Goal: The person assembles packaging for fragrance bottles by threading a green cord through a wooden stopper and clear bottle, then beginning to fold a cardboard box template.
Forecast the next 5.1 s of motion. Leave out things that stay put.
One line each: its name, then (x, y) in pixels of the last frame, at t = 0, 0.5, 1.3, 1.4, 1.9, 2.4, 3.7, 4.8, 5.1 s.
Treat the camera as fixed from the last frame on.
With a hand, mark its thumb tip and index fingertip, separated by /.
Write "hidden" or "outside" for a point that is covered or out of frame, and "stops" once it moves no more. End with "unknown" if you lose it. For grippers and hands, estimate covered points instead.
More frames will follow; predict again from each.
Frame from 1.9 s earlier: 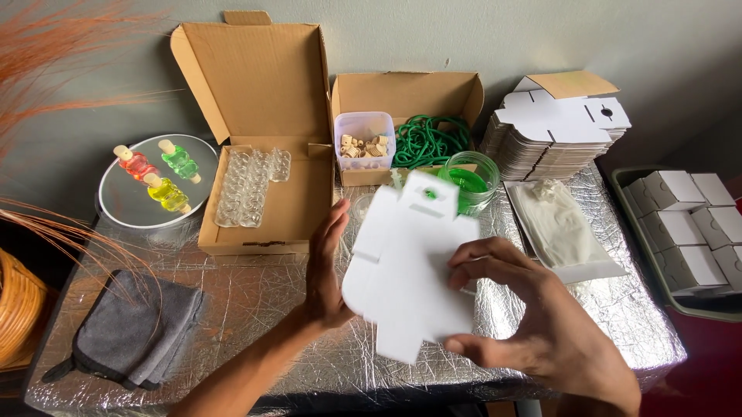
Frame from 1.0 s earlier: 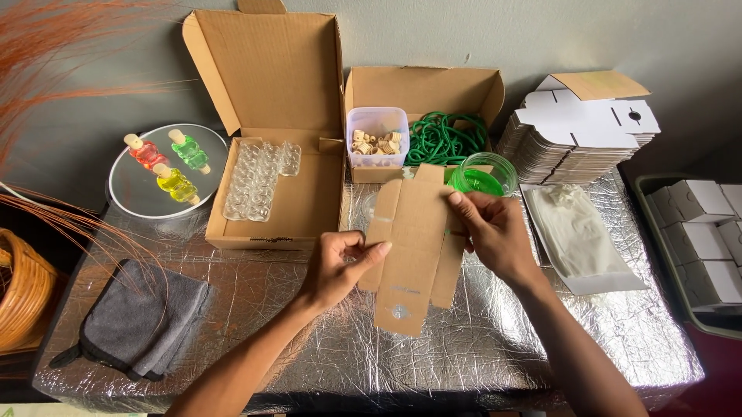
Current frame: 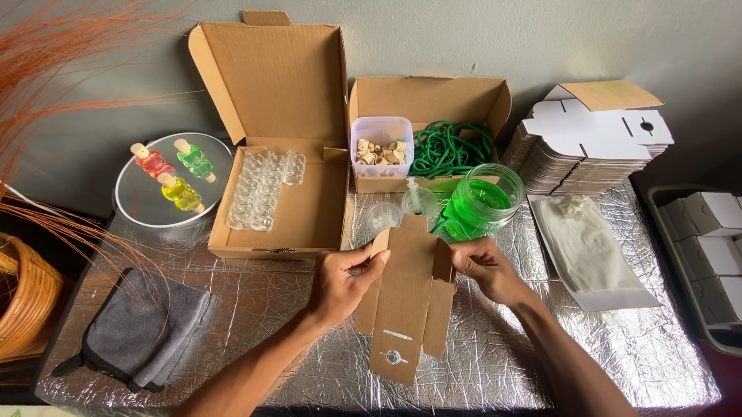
flat white and brown cardboard box template: (405, 297) (407, 310) (398, 331) (401, 333) (406, 336) (392, 308) (401, 332) (405, 309) (409, 307)
left hand: (386, 258)/(388, 265) (384, 262)/(385, 277) (406, 290)/(389, 293) (407, 288)/(387, 292) (409, 289)/(390, 297) (398, 267)/(389, 259) (388, 281)/(392, 288) (385, 259)/(391, 256) (385, 260)/(388, 257)
right hand: (459, 251)/(457, 277) (438, 263)/(435, 285) (406, 292)/(415, 311) (406, 290)/(418, 312) (423, 273)/(452, 292) (414, 269)/(416, 279) (426, 296)/(422, 308) (425, 274)/(425, 274) (431, 271)/(432, 278)

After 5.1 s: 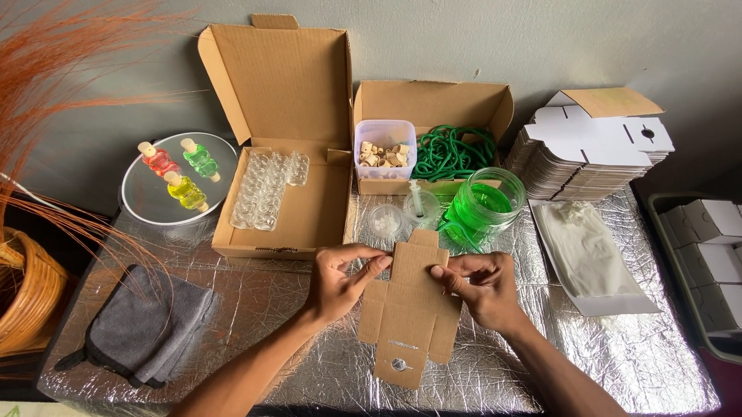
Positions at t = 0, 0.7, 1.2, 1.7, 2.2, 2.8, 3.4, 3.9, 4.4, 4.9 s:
flat white and brown cardboard box template: (412, 307) (404, 308) (419, 284) (402, 238) (408, 249) (400, 242) (423, 255) (416, 256) (412, 257) (408, 256)
left hand: (388, 260)/(391, 257) (397, 271)/(403, 252) (402, 270)/(397, 265) (383, 245)/(371, 270) (389, 251)/(372, 280) (379, 247)/(368, 277) (394, 294)/(391, 300) (363, 247)/(406, 252) (398, 278)/(398, 273) (413, 272)/(399, 264)
right hand: (433, 272)/(435, 279) (428, 283)/(429, 271) (453, 245)/(461, 252) (429, 256)/(430, 268) (424, 257)/(427, 272) (446, 266)/(436, 284) (419, 279)/(425, 282) (425, 268)/(425, 279) (417, 280)/(422, 290) (415, 280)/(416, 285)

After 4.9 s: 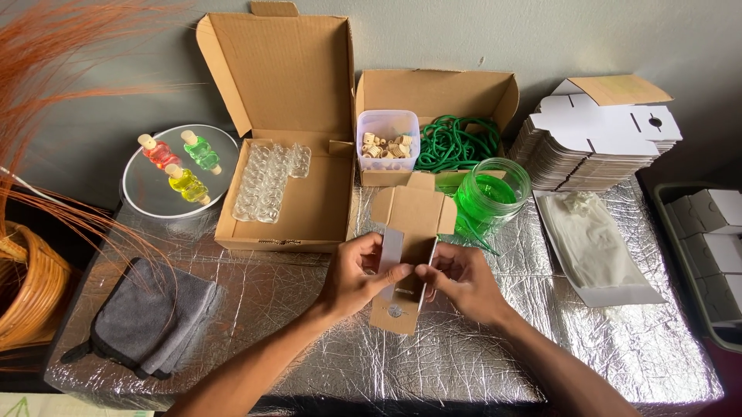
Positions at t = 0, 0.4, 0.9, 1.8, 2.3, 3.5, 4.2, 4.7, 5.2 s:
flat white and brown cardboard box template: (409, 249) (407, 237) (413, 262) (426, 244) (413, 249) (453, 203) (394, 301) (403, 306) (413, 282)
left hand: (413, 266)/(400, 257) (372, 239)/(374, 241) (395, 278)/(398, 283) (392, 250)/(393, 241) (398, 264)/(400, 264) (412, 280)/(408, 277) (372, 240)/(372, 242) (398, 253)/(395, 249) (395, 253)/(389, 227)
right hand: (416, 273)/(417, 278) (445, 246)/(423, 256) (442, 258)/(414, 260) (436, 258)/(440, 287) (405, 276)/(412, 275) (456, 236)/(464, 241) (431, 281)/(415, 281) (422, 276)/(421, 267) (420, 259)/(422, 242)

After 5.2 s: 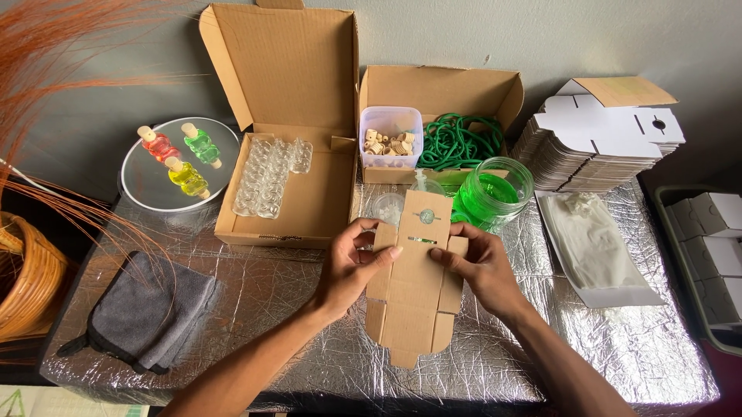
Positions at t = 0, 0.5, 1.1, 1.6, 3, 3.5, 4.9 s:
flat white and brown cardboard box template: (415, 279) (411, 272) (418, 282) (418, 285) (416, 284) (419, 287) (412, 303)
left hand: (398, 250)/(391, 224) (391, 245)/(380, 221) (392, 248)/(383, 236) (395, 254)/(388, 242) (386, 249)/(387, 261) (398, 252)/(400, 244) (396, 272)/(407, 259)
right hand: (423, 257)/(425, 240) (441, 250)/(443, 229) (453, 247)/(452, 238) (452, 247)/(452, 244) (447, 250)/(445, 259) (445, 243)/(437, 248) (437, 267)/(420, 258)

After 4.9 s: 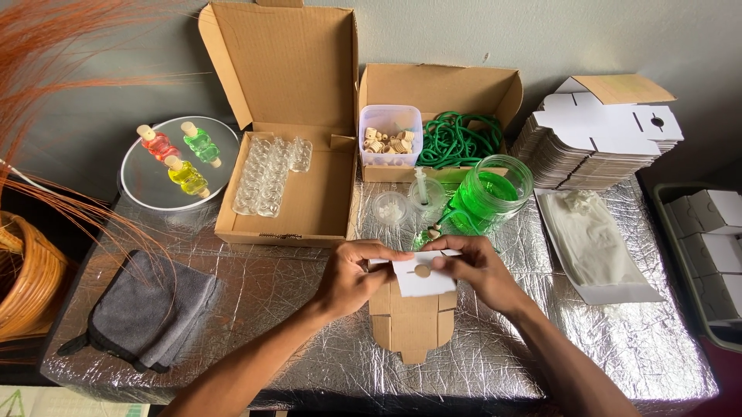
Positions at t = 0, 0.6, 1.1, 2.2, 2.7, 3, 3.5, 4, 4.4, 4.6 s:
flat white and brown cardboard box template: (414, 301) (418, 305) (416, 308) (417, 320) (414, 310) (417, 306) (419, 311) stops
left hand: (397, 270)/(409, 257) (415, 270)/(403, 279) (410, 274)/(401, 281) (403, 270)/(388, 285) (400, 261)/(400, 246) (397, 253)/(398, 250) (400, 253)/(399, 253) (398, 254)/(397, 257) (396, 254)/(397, 250) (393, 252)/(395, 250)
right hand: (439, 265)/(421, 256) (424, 257)/(425, 268) (424, 262)/(431, 275) (431, 257)/(426, 268) (435, 250)/(430, 263) (436, 250)/(433, 256) (436, 248)/(433, 240) (432, 250)/(428, 246) (430, 249)/(428, 246) (427, 248)/(425, 240)

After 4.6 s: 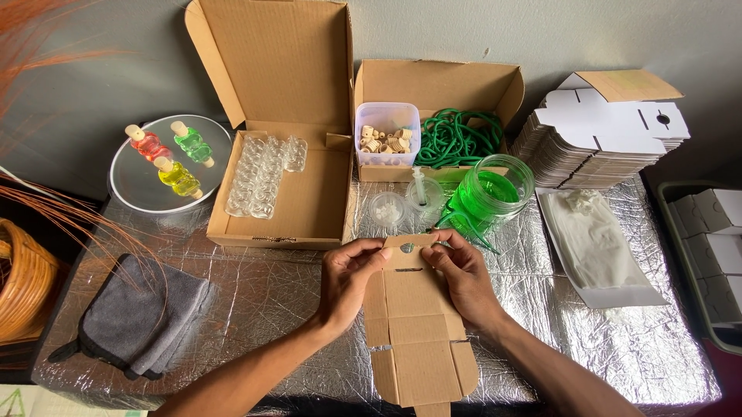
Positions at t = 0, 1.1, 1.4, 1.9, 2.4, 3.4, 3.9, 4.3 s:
flat white and brown cardboard box template: (417, 319) (409, 307) (414, 305) (420, 314) (424, 317) (426, 337) (439, 337) (411, 328)
left hand: (388, 253)/(391, 250) (378, 245)/(385, 236) (390, 255)/(393, 225) (394, 261)/(391, 239) (393, 262)/(393, 252) (395, 279)/(396, 293) (387, 275)/(393, 283) (400, 264)/(399, 258)
right hand: (423, 248)/(422, 240) (431, 253)/(415, 239) (434, 250)/(427, 235) (430, 255)/(429, 236) (432, 264)/(425, 249) (437, 259)/(430, 279) (437, 276)/(429, 292) (428, 274)/(420, 289)

